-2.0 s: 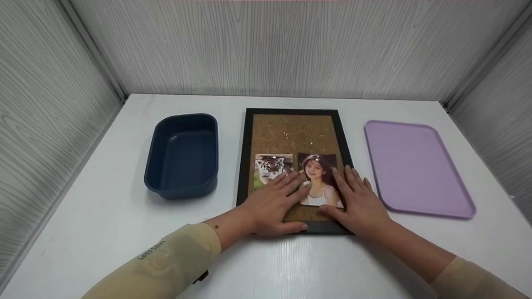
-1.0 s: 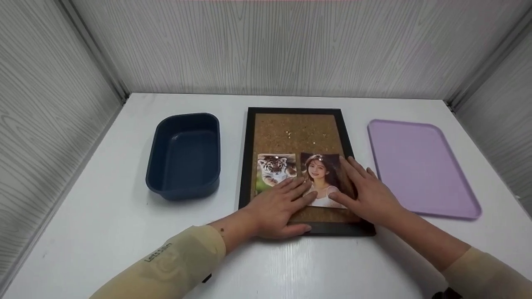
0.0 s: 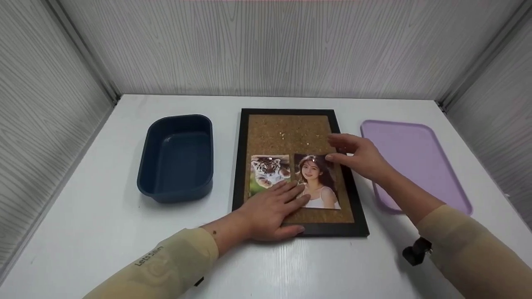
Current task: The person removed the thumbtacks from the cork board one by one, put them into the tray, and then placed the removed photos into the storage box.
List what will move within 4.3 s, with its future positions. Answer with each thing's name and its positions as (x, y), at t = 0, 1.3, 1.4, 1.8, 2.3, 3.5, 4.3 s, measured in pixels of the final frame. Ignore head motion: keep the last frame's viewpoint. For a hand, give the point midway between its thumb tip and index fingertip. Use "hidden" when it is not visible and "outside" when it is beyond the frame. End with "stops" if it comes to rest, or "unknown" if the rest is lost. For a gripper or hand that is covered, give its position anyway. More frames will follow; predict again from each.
right hand: (324, 143) (310, 150) (309, 151) (308, 154) stops

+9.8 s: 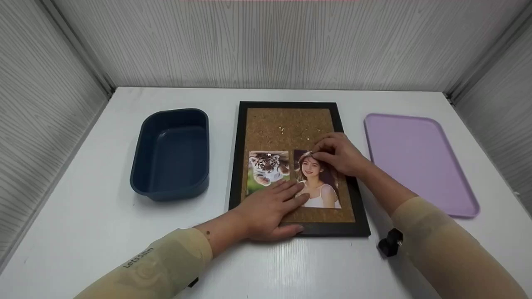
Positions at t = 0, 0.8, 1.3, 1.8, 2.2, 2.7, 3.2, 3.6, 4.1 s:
small metal thumbtack: (313, 154) (313, 154) (313, 154) (314, 154) (314, 155) (314, 154) (316, 150) (320, 146) (340, 141)
right hand: (310, 150) (310, 151) (311, 151) (310, 151) (310, 151) (310, 150) (313, 145) (316, 141) (338, 139)

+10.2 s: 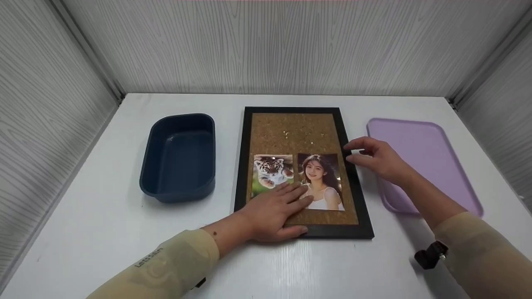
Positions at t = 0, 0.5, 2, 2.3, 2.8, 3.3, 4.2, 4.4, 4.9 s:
right hand: (343, 149) (335, 152) (332, 153) (331, 151) (331, 149) (333, 158) (333, 168) (332, 167) (328, 165)

